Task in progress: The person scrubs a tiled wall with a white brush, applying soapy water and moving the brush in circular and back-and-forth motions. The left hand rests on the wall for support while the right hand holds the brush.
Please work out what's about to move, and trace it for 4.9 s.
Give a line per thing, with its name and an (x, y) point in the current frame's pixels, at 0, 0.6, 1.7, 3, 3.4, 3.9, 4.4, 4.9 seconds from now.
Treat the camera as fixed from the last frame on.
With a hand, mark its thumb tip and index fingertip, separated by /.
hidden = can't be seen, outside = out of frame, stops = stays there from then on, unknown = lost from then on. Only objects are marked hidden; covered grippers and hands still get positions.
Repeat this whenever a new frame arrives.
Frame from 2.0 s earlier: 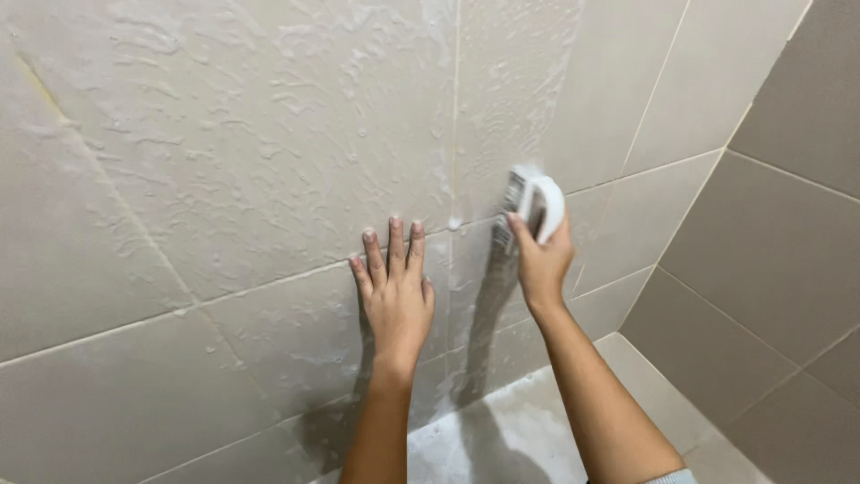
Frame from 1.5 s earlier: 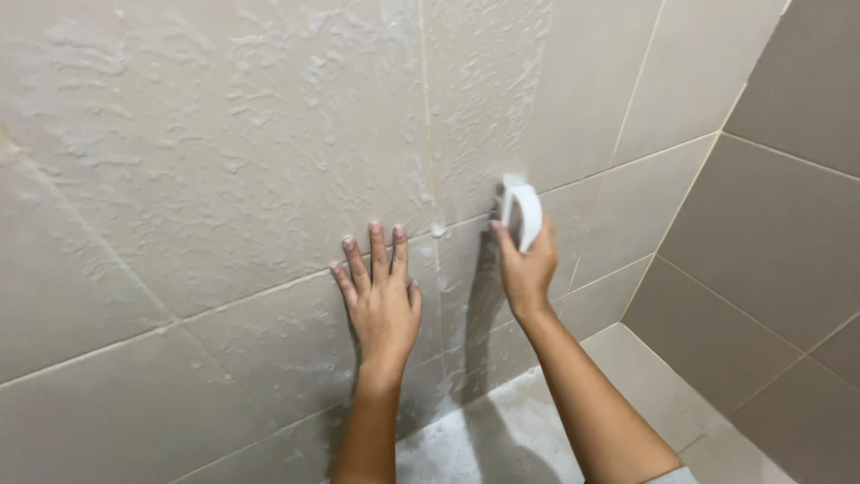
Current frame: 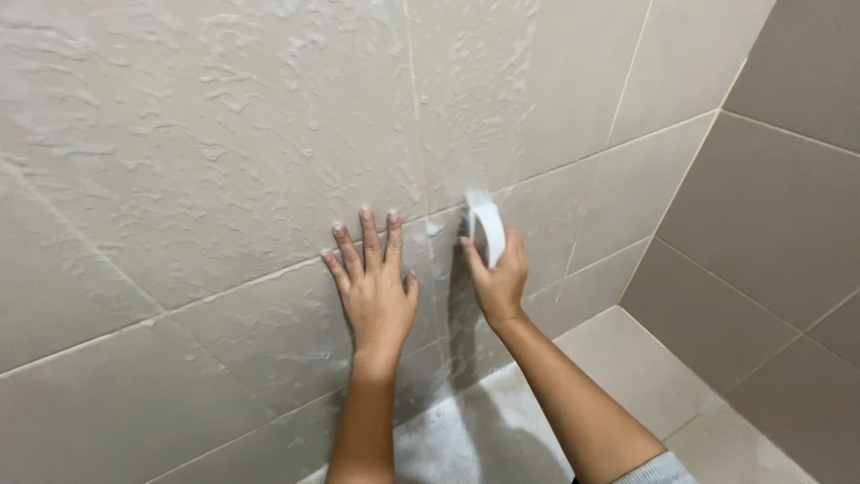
white scrub brush with loop handle: (484, 227) (525, 210) (519, 211) (496, 227) (499, 225) (483, 213) (513, 205) (484, 239)
left hand: (409, 281)/(395, 218) (404, 280)/(394, 219) (402, 281)/(393, 219) (403, 279)/(395, 217) (404, 279)/(396, 217) (402, 279)/(396, 217) (405, 281)/(395, 219) (401, 297)/(390, 247)
right hand: (472, 238)/(497, 228) (497, 221)/(527, 214) (495, 223)/(525, 214) (481, 240)/(503, 232) (480, 235)/(505, 227) (472, 229)/(497, 218) (488, 222)/(515, 213) (473, 249)/(494, 240)

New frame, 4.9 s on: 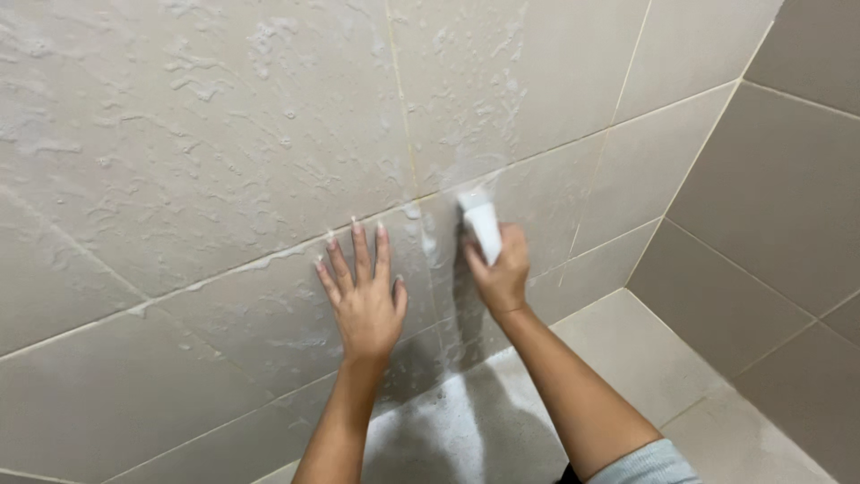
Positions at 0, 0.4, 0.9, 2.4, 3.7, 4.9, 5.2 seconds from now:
white scrub brush with loop handle: (481, 225) (450, 236) (434, 212) (501, 207) (510, 201) (479, 194) (460, 190)
left hand: (395, 284)/(383, 233) (405, 307)/(391, 265) (406, 313)/(390, 273) (406, 324)/(395, 283) (387, 324)/(387, 283) stops
right hand: (469, 235)/(491, 226) (441, 251)/(460, 240) (430, 234)/(454, 223) (486, 221)/(516, 210) (480, 215)/(516, 201) (454, 217)/(481, 207) (440, 213)/(470, 199)

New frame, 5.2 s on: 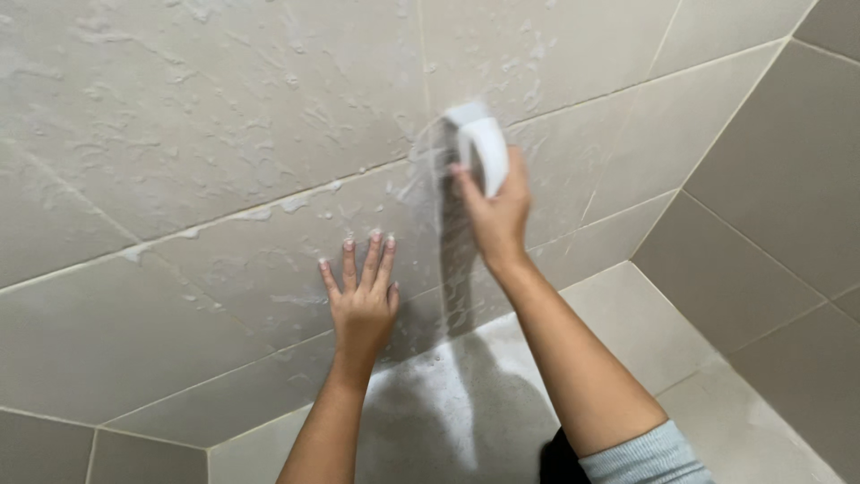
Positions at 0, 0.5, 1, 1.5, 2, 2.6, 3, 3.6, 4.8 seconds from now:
white scrub brush with loop handle: (477, 148) (534, 149) (513, 164) (507, 148) (527, 163) (458, 188) (511, 169) (551, 193) (490, 237)
right hand: (454, 173)/(486, 159) (497, 162)/(538, 146) (490, 178)/(529, 161) (485, 168)/(524, 149) (494, 179)/(534, 164) (455, 206)/(484, 189) (490, 173)/(539, 160) (531, 189)/(571, 194) (468, 240)/(505, 237)

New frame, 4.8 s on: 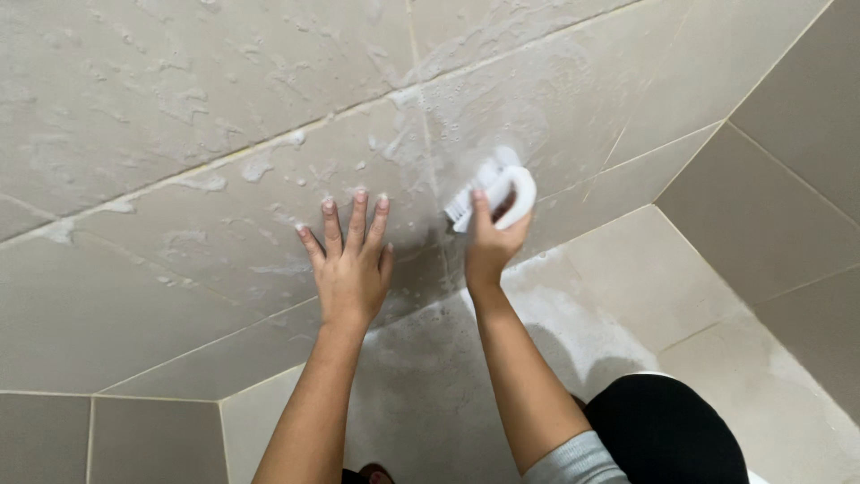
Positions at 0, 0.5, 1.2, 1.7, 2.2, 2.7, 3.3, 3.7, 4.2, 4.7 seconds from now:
white scrub brush with loop handle: (494, 190) (495, 208) (528, 180) (549, 187) (508, 212) (528, 206) (518, 224) (498, 238) (438, 249) (456, 219)
left hand: (385, 248)/(388, 204) (385, 249)/(390, 204) (384, 250)/(389, 204) (413, 256)/(413, 207) (408, 261)/(408, 211) (407, 261)/(409, 210) stops
right hand: (469, 194)/(512, 189) (470, 204)/(507, 204) (510, 179)/(552, 184) (534, 178)/(566, 188) (498, 201)/(536, 204) (515, 199)/(546, 205) (504, 215)/(536, 221) (472, 233)/(508, 235) (423, 256)/(452, 249) (430, 232)/(459, 228)

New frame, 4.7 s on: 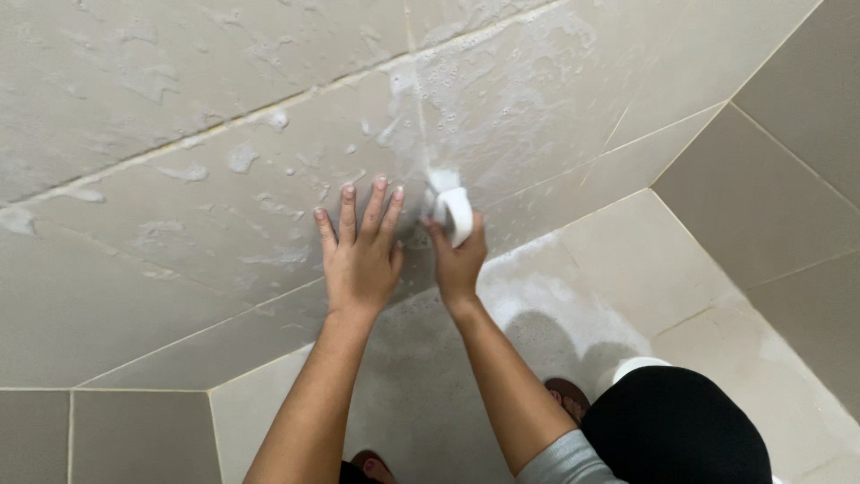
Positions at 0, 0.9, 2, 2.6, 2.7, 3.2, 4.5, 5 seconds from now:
white scrub brush with loop handle: (450, 204) (481, 146) (456, 129) (458, 67) (461, 101) (425, 110) (460, 91) (551, 55)
left hand: (393, 246)/(399, 193) (378, 240)/(382, 181) (373, 242)/(370, 181) (368, 244)/(365, 179) (364, 246)/(366, 181) (360, 245)/(367, 183) (361, 253)/(360, 190) (358, 253)/(350, 187)
right hand: (423, 218)/(453, 213) (455, 158)/(501, 138) (443, 153)/(466, 129) (424, 110)/(465, 87) (429, 132)/(464, 111) (418, 148)/(459, 96) (460, 125)/(497, 85) (506, 94)/(569, 65)

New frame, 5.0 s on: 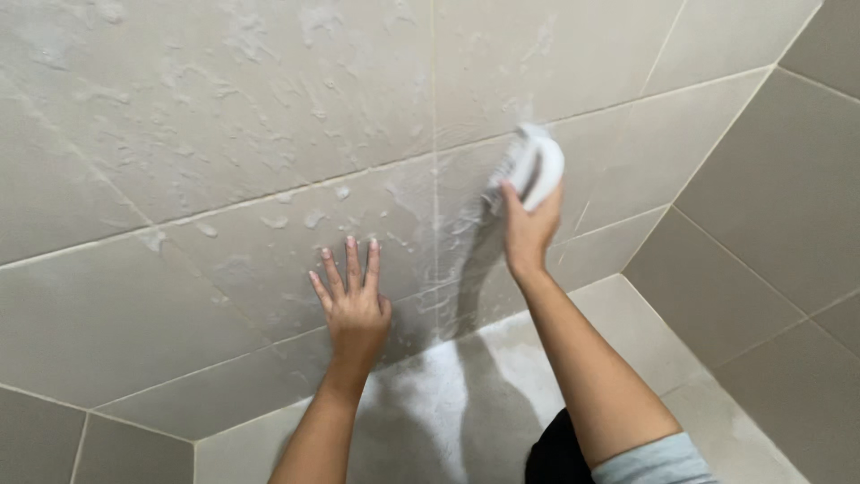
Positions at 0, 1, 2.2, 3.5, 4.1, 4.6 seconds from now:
white scrub brush with loop handle: (529, 165) (448, 197) (477, 196) (482, 193) (550, 163) (561, 182)
left hand: (374, 303)/(376, 248) (369, 296)/(381, 243) (358, 284)/(338, 230) (353, 287)/(328, 233) (395, 290)/(405, 240) (395, 290)/(401, 238)
right hand: (498, 188)/(543, 173) (450, 217)/(470, 192) (467, 219)/(485, 202) (466, 212)/(493, 193) (527, 180)/(570, 167) (530, 191)/(586, 185)

